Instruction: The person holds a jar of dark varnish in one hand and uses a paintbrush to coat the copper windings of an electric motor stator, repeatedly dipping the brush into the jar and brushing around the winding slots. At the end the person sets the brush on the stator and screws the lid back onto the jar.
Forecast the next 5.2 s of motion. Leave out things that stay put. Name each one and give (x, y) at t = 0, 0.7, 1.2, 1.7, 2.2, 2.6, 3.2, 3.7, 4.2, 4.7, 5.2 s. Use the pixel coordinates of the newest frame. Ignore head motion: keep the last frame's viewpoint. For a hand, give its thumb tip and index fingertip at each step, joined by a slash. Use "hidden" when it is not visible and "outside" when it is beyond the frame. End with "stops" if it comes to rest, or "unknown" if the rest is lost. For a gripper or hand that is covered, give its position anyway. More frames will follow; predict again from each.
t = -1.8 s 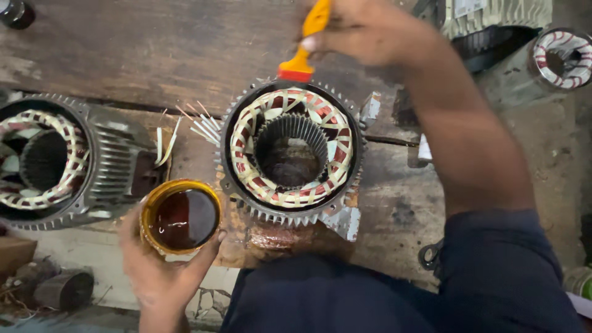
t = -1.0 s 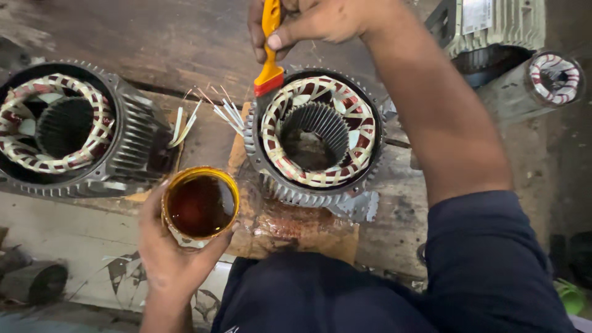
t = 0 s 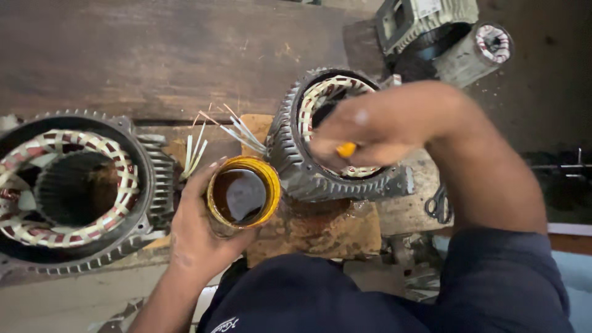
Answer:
orange-handled paintbrush: (344, 150) (337, 185) (311, 177) (361, 164) (398, 147) (372, 127) (376, 132) (354, 132) (346, 134) (395, 151) (425, 138)
yellow-rimmed varnish jar: (242, 194) (276, 184) (274, 184) (275, 179) (270, 170) (257, 169) (257, 171) (258, 174) (259, 178) (262, 187) (271, 203)
left hand: (257, 223)/(211, 164) (283, 214)/(256, 152) (280, 212)/(251, 153) (274, 210)/(251, 149) (275, 200)/(245, 141) (264, 196)/(232, 140) (263, 199)/(231, 140) (266, 202)/(233, 143) (266, 205)/(234, 149) (271, 213)/(238, 157) (286, 226)/(242, 181)
right hand: (348, 164)/(341, 157) (354, 185)/(363, 173) (328, 180)/(329, 166) (390, 155)/(395, 146) (440, 142)/(433, 133) (404, 119)/(399, 112) (395, 123)/(396, 115) (367, 128)/(371, 117) (364, 148)/(367, 135) (415, 145)/(416, 138) (451, 132)/(451, 125)

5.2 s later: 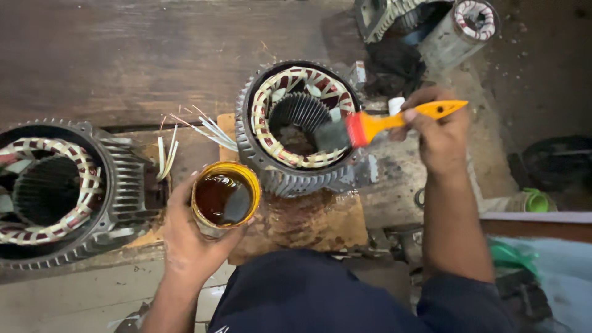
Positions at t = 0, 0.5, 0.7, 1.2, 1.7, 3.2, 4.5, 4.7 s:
orange-handled paintbrush: (387, 123) (388, 120) (391, 122) (404, 74) (414, 69) (396, 111) (402, 83) (392, 103)
yellow-rimmed varnish jar: (226, 197) (243, 201) (247, 202) (257, 202) (266, 195) (305, 155) (240, 176) (236, 179)
left hand: (244, 220)/(192, 176) (265, 222)/(210, 182) (269, 220)/(215, 181) (280, 221)/(224, 185) (286, 216)/(233, 178) (307, 182)/(277, 131) (265, 194)/(200, 160) (264, 199)/(196, 165)
right hand: (412, 114)/(412, 108) (403, 109)/(408, 104) (412, 105)/(416, 99) (424, 60)/(429, 60) (441, 54)/(444, 45) (430, 89)/(428, 78) (421, 71)/(427, 66) (402, 84)/(405, 78)

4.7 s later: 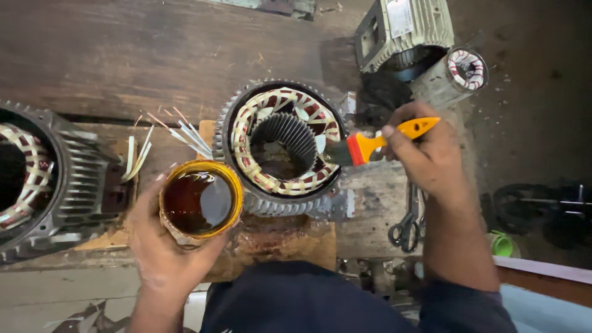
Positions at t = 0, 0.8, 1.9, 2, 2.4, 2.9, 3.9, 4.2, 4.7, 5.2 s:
orange-handled paintbrush: (376, 142) (323, 100) (311, 103) (302, 105) (354, 100) (307, 147) (385, 65) (348, 55) (351, 60) (333, 81)
yellow-rimmed varnish jar: (201, 201) (188, 198) (196, 198) (195, 199) (199, 198) (268, 167) (280, 157) (238, 181) (219, 215) (224, 222)
left hand: (229, 224)/(157, 181) (214, 221)/(145, 172) (218, 225)/(154, 171) (218, 224)/(154, 172) (221, 224)/(156, 172) (279, 195)/(236, 135) (288, 184)/(244, 133) (259, 207)/(192, 163) (247, 233)/(173, 200) (250, 243)/(179, 204)
right hand: (388, 127)/(392, 121) (312, 110)/(327, 92) (303, 114)/(312, 96) (302, 118)/(308, 99) (362, 96)/(368, 83) (316, 136)/(319, 119) (421, 36)/(411, 33) (366, 35)/(363, 40) (359, 50)/(362, 47) (344, 83)/(348, 70)

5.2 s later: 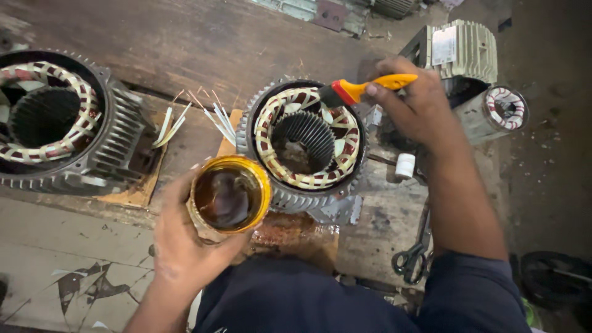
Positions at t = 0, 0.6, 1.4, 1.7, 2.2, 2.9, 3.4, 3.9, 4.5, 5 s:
orange-handled paintbrush: (363, 89) (343, 118) (339, 97) (351, 97) (298, 130) (300, 132) (308, 144) (386, 106) (358, 89) (345, 103)
yellow-rimmed varnish jar: (230, 196) (207, 189) (201, 160) (209, 152) (234, 143) (229, 146) (228, 146) (207, 140) (187, 157) (206, 160)
left hand: (250, 223)/(194, 168) (226, 221)/(179, 155) (211, 194)/(175, 124) (219, 185)/(185, 114) (232, 177)/(209, 104) (227, 181)/(201, 108) (226, 180)/(200, 109) (218, 172)/(183, 107) (205, 188)/(161, 128) (217, 189)/(184, 129)
right hand: (373, 92)/(378, 81) (344, 127)/(351, 111) (354, 111)/(358, 97) (370, 110)/(373, 99) (315, 123)/(333, 103) (322, 118)/(329, 110) (339, 145)/(345, 134) (413, 108)/(414, 96) (373, 90)/(372, 81) (361, 111)/(360, 95)

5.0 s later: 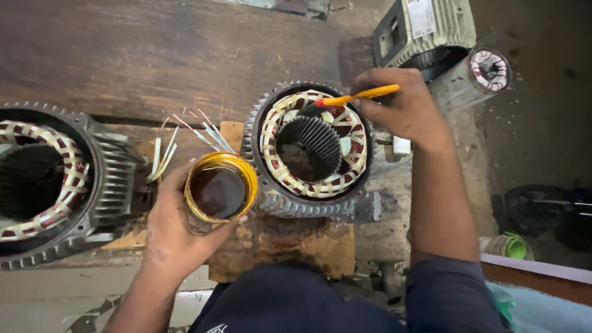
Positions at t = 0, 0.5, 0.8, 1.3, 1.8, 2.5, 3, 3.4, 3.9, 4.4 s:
orange-handled paintbrush: (346, 99) (329, 112) (333, 106) (340, 107) (269, 205) (319, 185) (385, 119) (316, 121) (310, 134) (347, 154)
yellow-rimmed varnish jar: (220, 189) (214, 196) (214, 201) (215, 205) (243, 212) (240, 212) (232, 198) (212, 217) stops
left hand: (238, 216)/(190, 163) (229, 224)/(184, 171) (231, 227)/(183, 173) (233, 233)/(182, 177) (247, 238)/(208, 184) (245, 240)/(206, 187) (250, 221)/(197, 176) (243, 235)/(176, 203) (238, 234)/(173, 203) (238, 236)/(176, 202)
right hand: (363, 105)/(360, 88) (352, 125)/(341, 108) (351, 117)/(341, 100) (352, 117)/(350, 101) (283, 209)/(281, 188) (346, 173)/(350, 158) (415, 109)/(426, 97) (320, 124)/(334, 106) (314, 148)/(323, 123) (373, 164)/(369, 159)

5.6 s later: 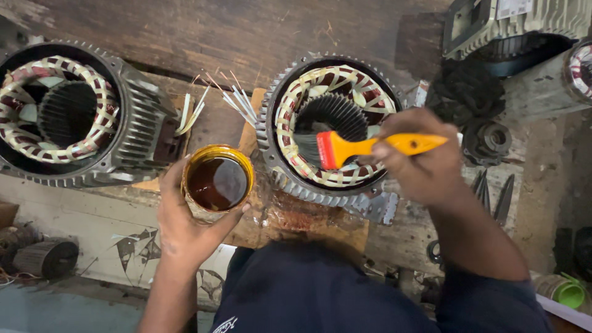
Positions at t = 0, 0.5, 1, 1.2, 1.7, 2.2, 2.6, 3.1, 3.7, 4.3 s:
orange-handled paintbrush: (359, 148) (422, 147) (291, 171) (326, 147) (353, 171) (417, 154) (396, 159) (377, 143) (404, 150) (407, 131)
yellow-rimmed varnish jar: (217, 180) (244, 175) (262, 177) (254, 177) (251, 177) (240, 178) (241, 179) (229, 184) (234, 180) (225, 187)
left hand: (242, 205)/(185, 159) (256, 201)/(211, 147) (275, 201)/(228, 146) (271, 202)/(216, 145) (263, 201)/(212, 149) (253, 202)/(202, 149) (253, 204)/(205, 151) (248, 205)/(194, 155) (250, 203)/(202, 152) (240, 210)/(193, 160)
right hand: (376, 143)/(381, 131) (477, 140)/(494, 118) (302, 176)/(302, 154) (349, 134)/(349, 111) (386, 193)/(378, 166) (464, 160)/(456, 140) (423, 150)/(417, 138) (414, 129)/(414, 122) (435, 127)/(438, 120) (421, 114)/(428, 106)

